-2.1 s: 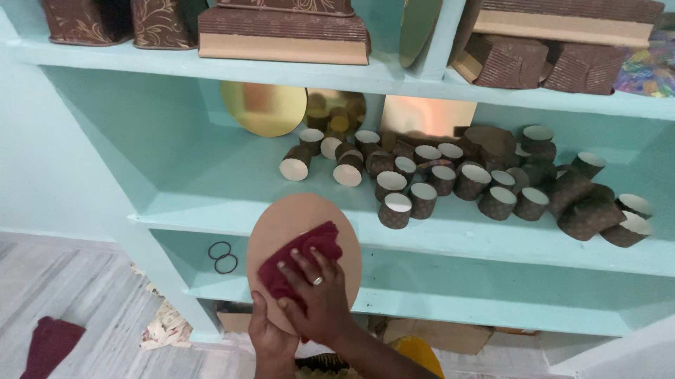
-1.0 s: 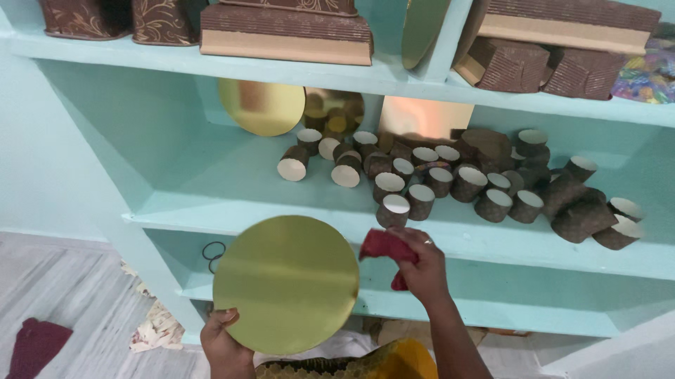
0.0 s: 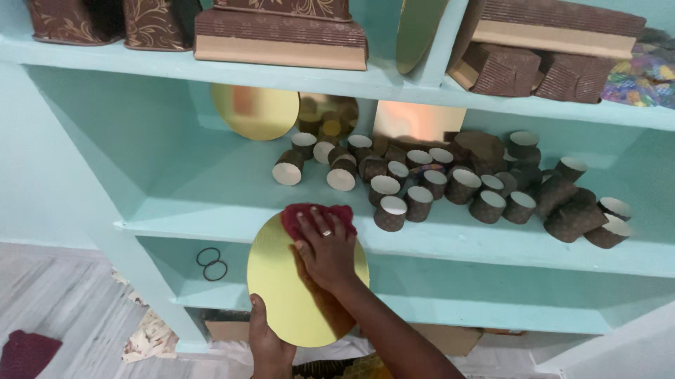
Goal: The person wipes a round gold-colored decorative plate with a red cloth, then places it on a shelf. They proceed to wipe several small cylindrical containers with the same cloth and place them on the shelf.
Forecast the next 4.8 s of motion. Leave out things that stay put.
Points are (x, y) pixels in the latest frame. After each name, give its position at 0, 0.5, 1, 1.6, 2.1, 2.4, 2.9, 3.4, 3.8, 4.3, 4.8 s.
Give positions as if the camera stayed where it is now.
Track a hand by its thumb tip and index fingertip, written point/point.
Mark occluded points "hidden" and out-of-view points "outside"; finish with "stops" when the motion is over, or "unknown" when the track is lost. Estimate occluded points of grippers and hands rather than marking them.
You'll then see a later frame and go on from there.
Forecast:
round gold plate: (307, 278) (301, 280) (301, 280) (307, 286) (300, 282) (265, 272) (285, 279) (268, 279) (313, 286) (309, 281) (277, 282)
dark red cloth: (316, 219) (321, 263) (294, 265) (288, 241) (273, 242) (318, 243) (329, 257) (304, 282) (283, 242) (330, 213) (319, 265)
left hand: (252, 297)/(275, 275) (241, 295)/(248, 264) (239, 297)/(244, 268) (246, 298)/(255, 268) (249, 303)/(268, 279) (217, 315)/(239, 284) (238, 321)/(262, 288) (218, 328)/(239, 291) (261, 312)/(279, 281) (252, 310)/(277, 282) (219, 328)/(244, 290)
right hand: (298, 243)/(301, 215) (312, 303)/(306, 275) (289, 316)/(280, 283) (280, 282)/(276, 248) (273, 287)/(260, 258) (309, 269)/(309, 241) (318, 282)/(317, 255) (302, 320)/(291, 290) (273, 283)/(266, 251) (320, 239)/(319, 211) (314, 301)/(310, 271)

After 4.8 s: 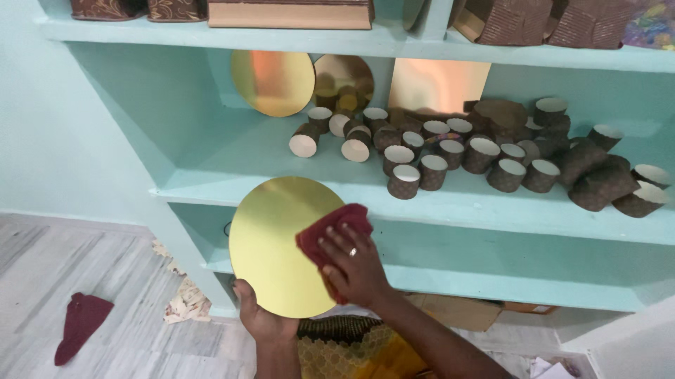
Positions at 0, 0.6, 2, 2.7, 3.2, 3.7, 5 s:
round gold plate: (291, 246) (328, 256) (311, 244) (276, 238) (310, 253) (309, 233) (329, 219)
dark red cloth: (331, 233) (313, 202) (297, 254) (335, 261) (366, 227) (306, 237) (351, 188)
left hand: (238, 284)/(261, 252) (271, 279)/(294, 252) (257, 284)/(283, 257) (257, 285)/(262, 275) (258, 280)/(268, 266) (258, 268)/(280, 245) (296, 220)/(272, 207)
right hand: (327, 265)/(323, 237) (301, 237)/(300, 209) (282, 300)/(276, 266) (335, 258)/(337, 250) (365, 242)/(375, 226) (298, 277)/(298, 246) (342, 212)/(339, 195)

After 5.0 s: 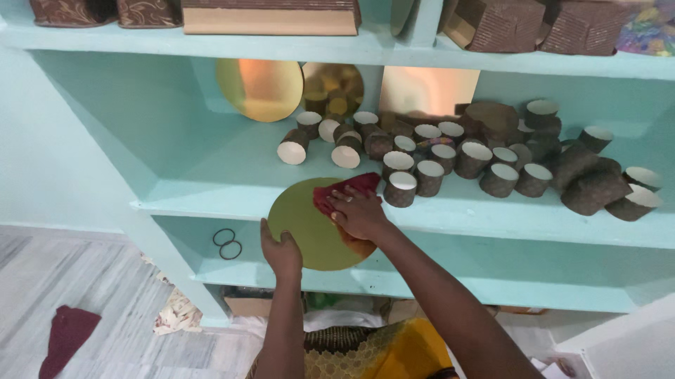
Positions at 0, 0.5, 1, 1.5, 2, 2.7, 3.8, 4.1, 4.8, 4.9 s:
round gold plate: (322, 224) (321, 213) (317, 213) (318, 216) (334, 187) (326, 230) (318, 230) (316, 236) (311, 236) (300, 228)
dark red cloth: (344, 192) (338, 209) (294, 189) (343, 200) (407, 194) (344, 188) (315, 231) (346, 190) (331, 178) (349, 191)
left hand: (288, 226)/(263, 213) (308, 247)/(306, 215) (312, 255)/(306, 221) (315, 256)/(307, 221) (303, 233)/(303, 211) (292, 240)/(288, 232) (260, 243)/(277, 232) (262, 247)/(276, 236) (260, 250)/(270, 246) (251, 254)/(260, 245)
right hand: (336, 217)/(332, 199) (341, 236)/(329, 220) (297, 211)/(289, 200) (334, 226)/(330, 207) (423, 203)/(418, 193) (325, 203)/(323, 189) (316, 270)/(305, 248) (329, 213)/(329, 191) (333, 190)/(338, 164) (346, 199)/(355, 177)

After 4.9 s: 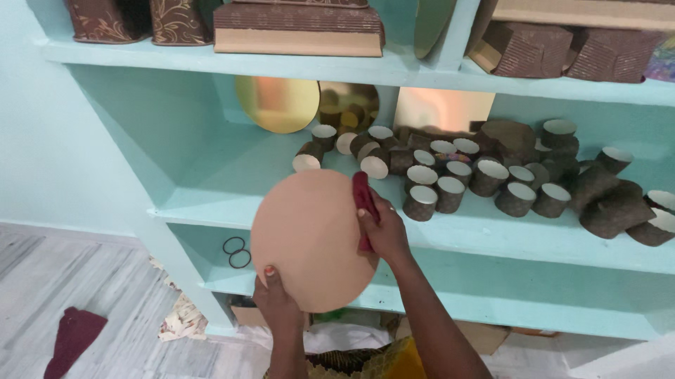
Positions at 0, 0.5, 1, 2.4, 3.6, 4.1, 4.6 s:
round gold plate: (315, 240) (309, 231) (333, 242) (342, 242) (335, 242) (277, 237) (153, 162)
dark red cloth: (364, 204) (374, 228) (382, 232) (346, 208) (322, 241) (331, 202) (312, 204)
left hand: (267, 266)/(274, 256) (239, 278)/(264, 251) (297, 254)/(294, 236) (304, 246)/(304, 237) (268, 251)/(290, 236) (226, 259)/(231, 248) (129, 185)/(122, 175)
right hand: (361, 213)/(370, 190) (376, 239)/(377, 227) (394, 225)/(388, 217) (337, 220)/(335, 199) (305, 285)/(288, 256) (336, 216)/(337, 193) (318, 217)/(321, 194)

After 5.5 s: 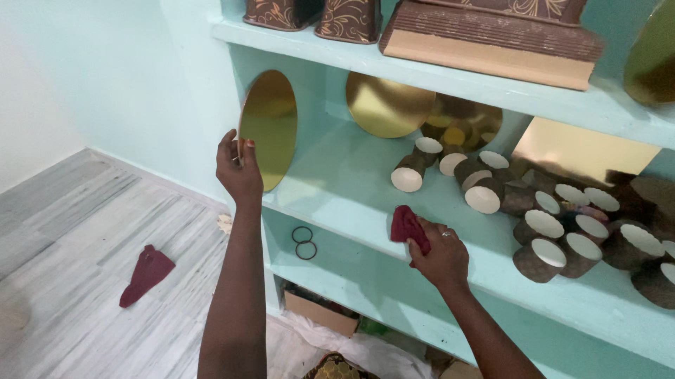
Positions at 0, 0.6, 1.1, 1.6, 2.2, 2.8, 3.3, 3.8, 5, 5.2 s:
dark red cloth: (407, 227) (407, 227) (406, 227) (408, 226) (407, 232) (403, 235) (419, 257) (408, 249) (432, 303) (437, 285)
small brown paper cup: (408, 176) (408, 176) (408, 176) (408, 176) (399, 165) (480, 193) hidden hidden hidden hidden
small brown paper cup: (415, 163) (415, 163) (415, 163) (415, 163) (417, 158) (517, 233) stops
left hand: (249, 142)/(236, 132) (245, 143)/(239, 134) (254, 145)/(227, 130) (313, 167)/(289, 145) (409, 163)/(401, 169) (489, 202)/(476, 203) (419, 264)/(419, 252) (413, 262)/(423, 265) (408, 287)/(421, 286) (399, 271)/(414, 279)
right hand: (410, 242)/(420, 218) (411, 241)/(420, 218) (412, 242)/(421, 218) (412, 240)/(422, 217) (407, 245)/(418, 225) (415, 254)/(423, 249) (428, 267)/(436, 249) (430, 263)/(432, 244) (438, 277)/(435, 270) (430, 300)/(434, 284)

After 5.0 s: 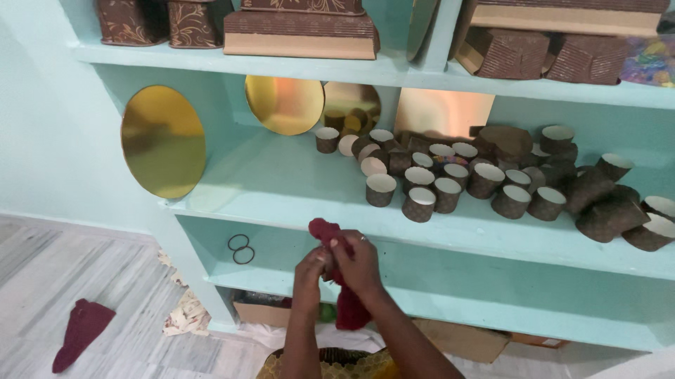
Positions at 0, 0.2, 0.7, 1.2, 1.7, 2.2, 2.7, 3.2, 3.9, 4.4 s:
dark red cloth: (336, 263) (331, 244) (325, 235) (340, 219) (348, 231) (359, 220) (356, 248) (350, 239) (351, 237) (343, 240)
small brown paper cup: hidden hidden hidden hidden hidden (350, 226) (339, 220) (332, 210) (335, 198) (336, 197)
left hand: (319, 257)/(331, 254) (308, 245)/(325, 250) (303, 236)/(330, 238) (322, 224)/(343, 240) (318, 248)/(332, 254) (348, 230)/(354, 222) (330, 198)/(340, 210) (327, 192)/(339, 196) (330, 182)/(335, 176) (326, 180)/(334, 175)
right hand: (335, 240)/(336, 236) (326, 258)/(329, 245) (324, 253)/(326, 240) (339, 236)/(342, 226) (338, 250)/(344, 240) (373, 213)/(364, 211) (365, 209)/(357, 207) (345, 218)/(344, 216) (341, 205)/(338, 199) (344, 210)/(336, 207)

